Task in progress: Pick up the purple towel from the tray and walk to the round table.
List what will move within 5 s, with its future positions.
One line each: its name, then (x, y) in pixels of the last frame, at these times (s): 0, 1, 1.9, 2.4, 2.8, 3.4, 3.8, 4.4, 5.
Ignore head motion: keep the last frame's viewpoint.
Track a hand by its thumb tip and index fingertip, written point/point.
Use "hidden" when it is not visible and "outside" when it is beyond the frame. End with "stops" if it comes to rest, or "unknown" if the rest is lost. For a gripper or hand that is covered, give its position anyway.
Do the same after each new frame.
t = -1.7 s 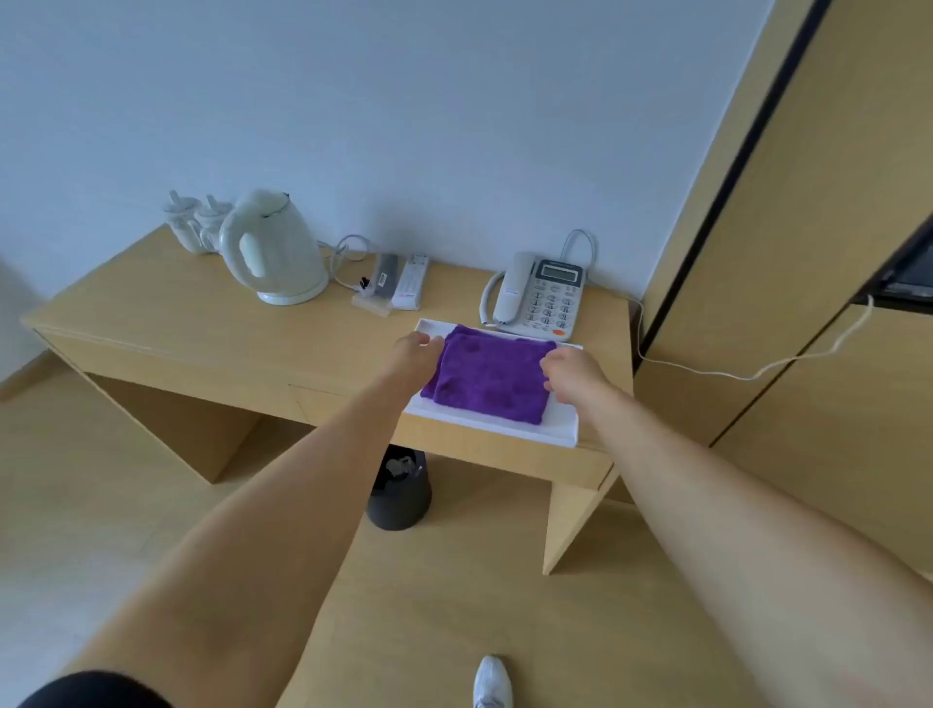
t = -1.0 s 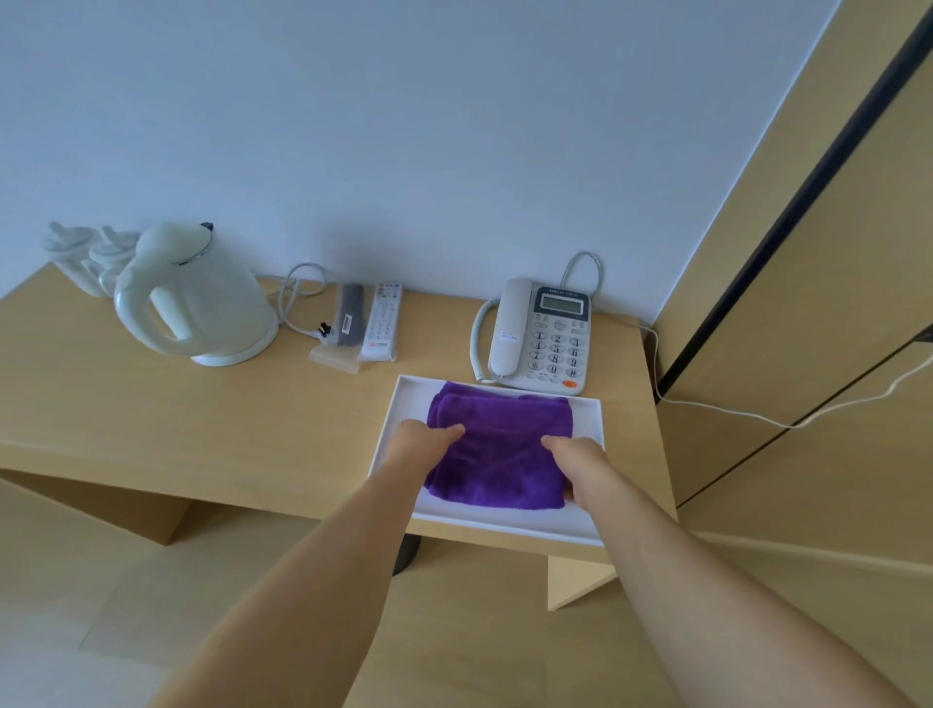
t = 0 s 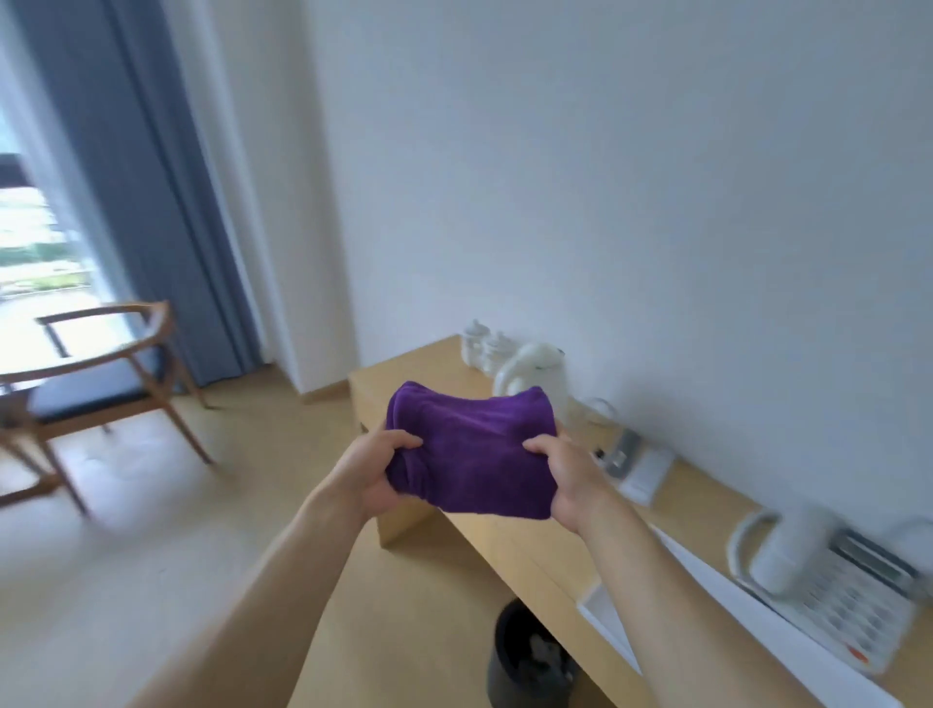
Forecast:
purple towel: (472, 451) outside outside outside outside outside outside outside outside
left hand: (423, 451)/(427, 411) outside outside outside outside outside outside outside outside
right hand: (524, 448)/(516, 416) outside outside outside outside outside outside outside outside

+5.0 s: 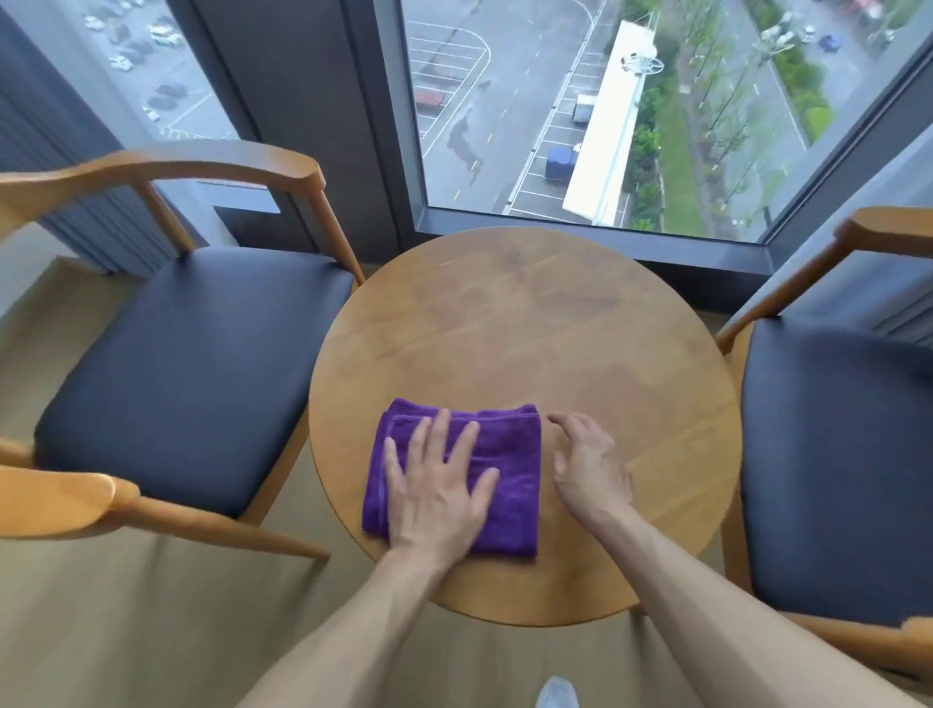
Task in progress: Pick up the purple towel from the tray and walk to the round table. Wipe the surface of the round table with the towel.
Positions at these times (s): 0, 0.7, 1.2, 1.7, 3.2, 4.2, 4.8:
purple towel: (455, 479) (437, 393) (374, 382) (392, 371) (476, 262) (535, 281) (620, 286)
left hand: (490, 469)/(471, 421) (491, 388)/(459, 349) (421, 359)/(380, 339) (433, 378)/(421, 338) (518, 258)/(497, 233) (467, 291)/(467, 264) (473, 288)/(471, 261)
right hand: (559, 454)/(549, 415) (559, 431)/(561, 384) (553, 417)/(562, 375) (550, 413)/(559, 379) (553, 374)/(555, 347) (500, 293)/(515, 259) (590, 284)/(624, 260)

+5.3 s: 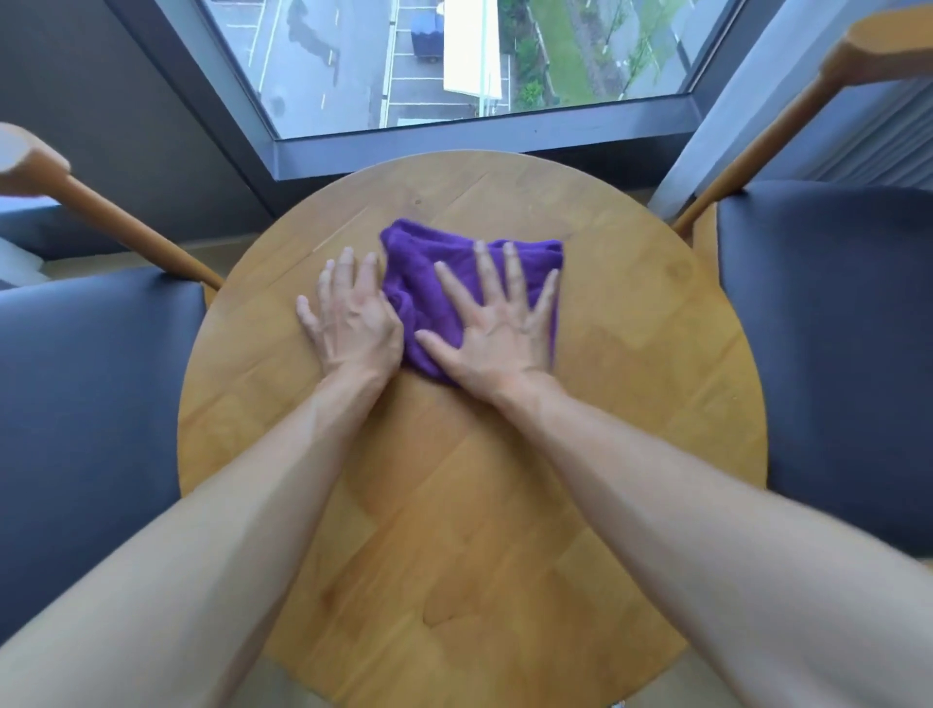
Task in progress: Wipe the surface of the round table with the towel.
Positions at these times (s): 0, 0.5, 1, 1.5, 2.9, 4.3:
purple towel: (471, 302) (608, 294) (617, 348) (415, 400) (675, 451) (345, 551)
left hand: (374, 293)/(372, 255) (454, 305)/(450, 280) (441, 313)/(451, 273) (412, 309)/(417, 299) (482, 448)/(468, 416) (396, 559)/(354, 493)
right hand: (423, 332)/(445, 264) (574, 311)/(595, 255) (570, 368)/(599, 305) (387, 440)/(391, 361) (659, 488)/(654, 408) (595, 502)/(591, 460)

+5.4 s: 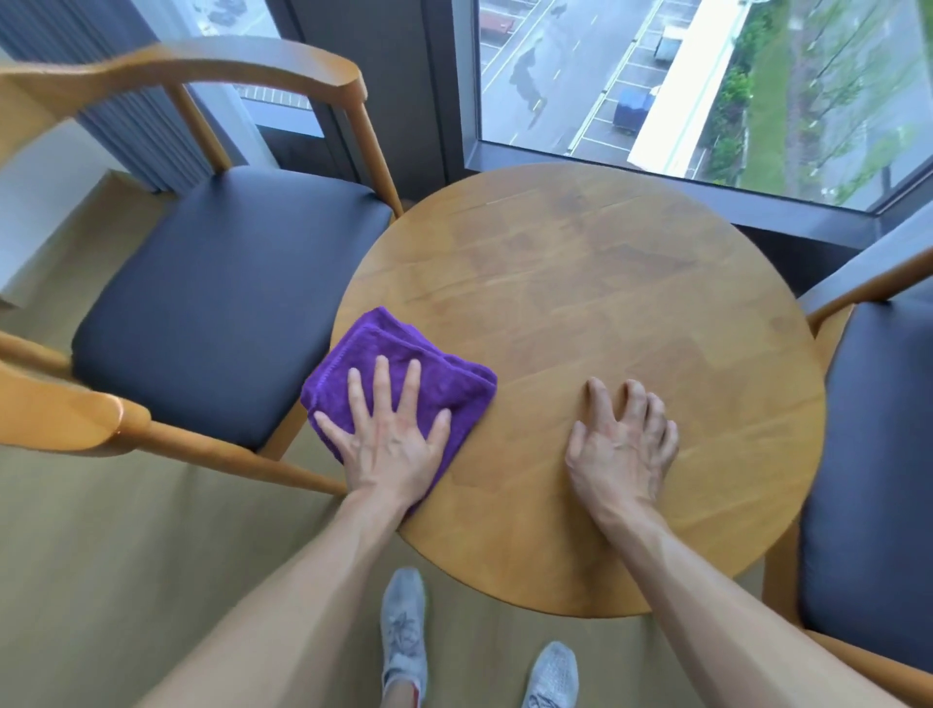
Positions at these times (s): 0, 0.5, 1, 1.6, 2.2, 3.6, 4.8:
purple towel: (398, 404) (415, 273) (495, 280) (600, 213) (551, 193) (595, 368) (496, 502)
left hand: (445, 411)/(414, 362) (468, 275)/(440, 245) (521, 308)/(523, 266) (650, 232)/(635, 192) (599, 197)/(584, 166) (557, 252)/(563, 242) (496, 407)/(510, 375)
right hand: (581, 427)/(599, 383) (572, 369)/(587, 327) (626, 338)/(634, 288) (660, 306)/(669, 266) (714, 309)/(726, 268) (548, 384)/(563, 335) (435, 535)/(447, 500)

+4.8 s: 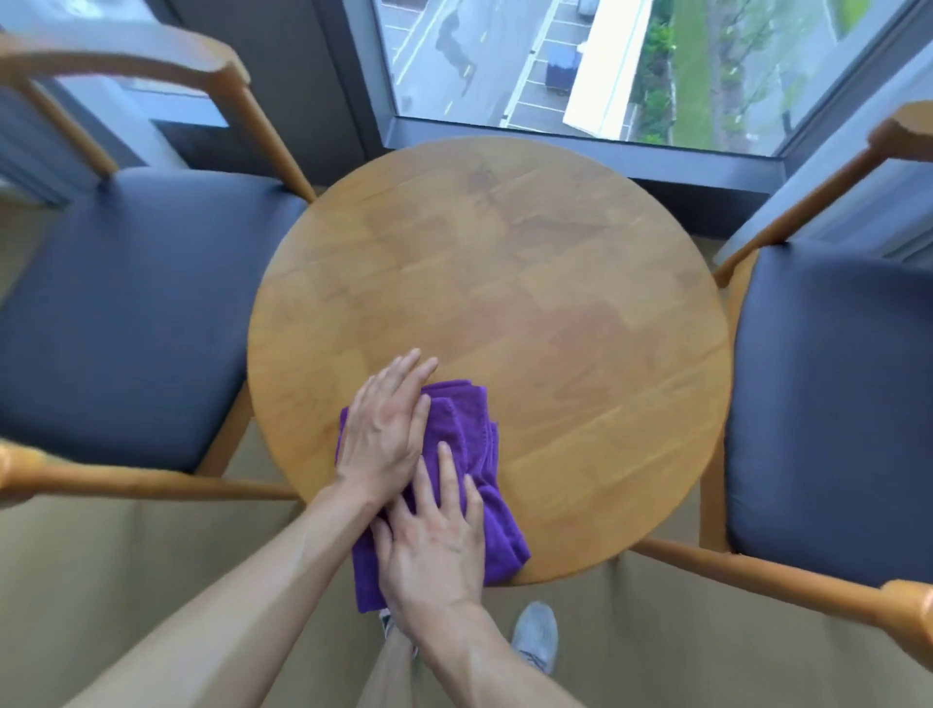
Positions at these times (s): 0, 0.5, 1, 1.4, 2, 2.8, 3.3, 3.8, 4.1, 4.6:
purple towel: (433, 489) (326, 451) (288, 359) (305, 274) (396, 184) (459, 166) (611, 189) (665, 241) (689, 279) (700, 352)
left hand: (420, 396)/(432, 362) (304, 451)/(288, 416) (309, 356)/(234, 354) (308, 255)/(269, 276) (420, 171)/(391, 159) (395, 152)/(377, 130) (515, 194)/(501, 161) (558, 251)/(555, 210) (579, 296)/(585, 250) (580, 363)/(598, 314)
right hand: (374, 532)/(385, 494) (363, 418)/(339, 380) (357, 350)/(357, 320) (354, 289)/(351, 267) (431, 205)/(433, 188) (407, 162)/(423, 144) (591, 154)/(620, 184) (660, 202)/(683, 238) (691, 236)/(710, 275) (724, 314)/(737, 364)

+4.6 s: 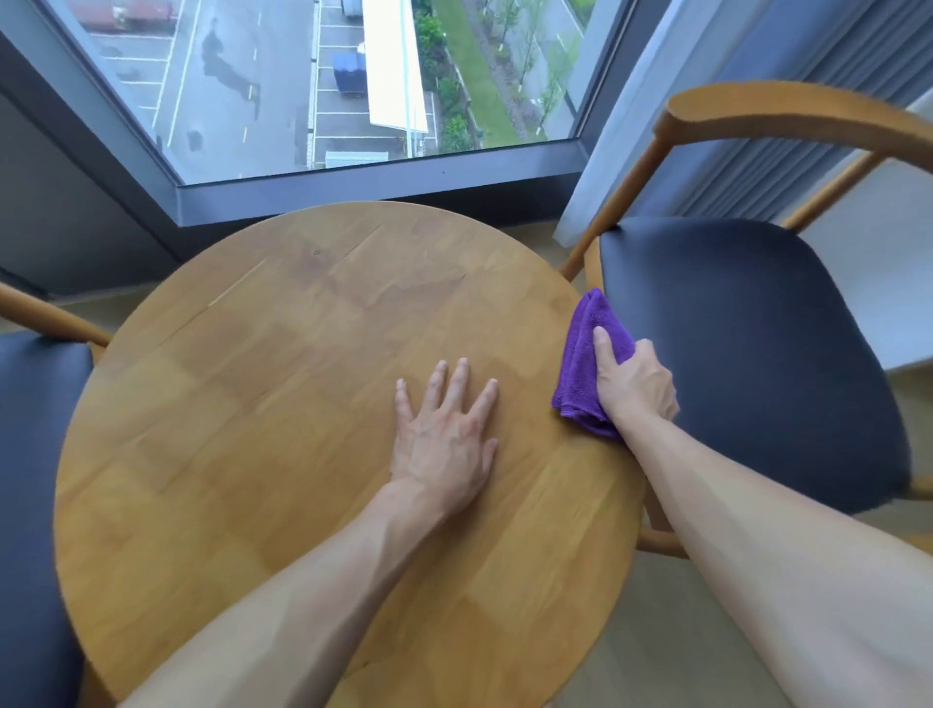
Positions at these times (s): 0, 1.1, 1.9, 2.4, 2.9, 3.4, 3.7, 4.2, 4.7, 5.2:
purple towel: (595, 368) (596, 551) (444, 687) outside (140, 686) (432, 549) (439, 531) (253, 371) (365, 395) (268, 317)
left hand: (495, 432)/(493, 372) (448, 590)/(464, 537) outside outside (153, 672)/(99, 678) (478, 573)/(469, 544) (486, 560)/(479, 502) (310, 353)/(264, 318) (397, 432)/(405, 373) (322, 302)/(288, 268)
right hand: (603, 328)/(629, 366) (625, 505)/(638, 544) (494, 677)/outside outside (404, 625)/(416, 682) (503, 518)/(502, 508) (528, 482)/(529, 467) (468, 452)/(485, 435) (477, 397)/(522, 403) (437, 386)/(452, 339)

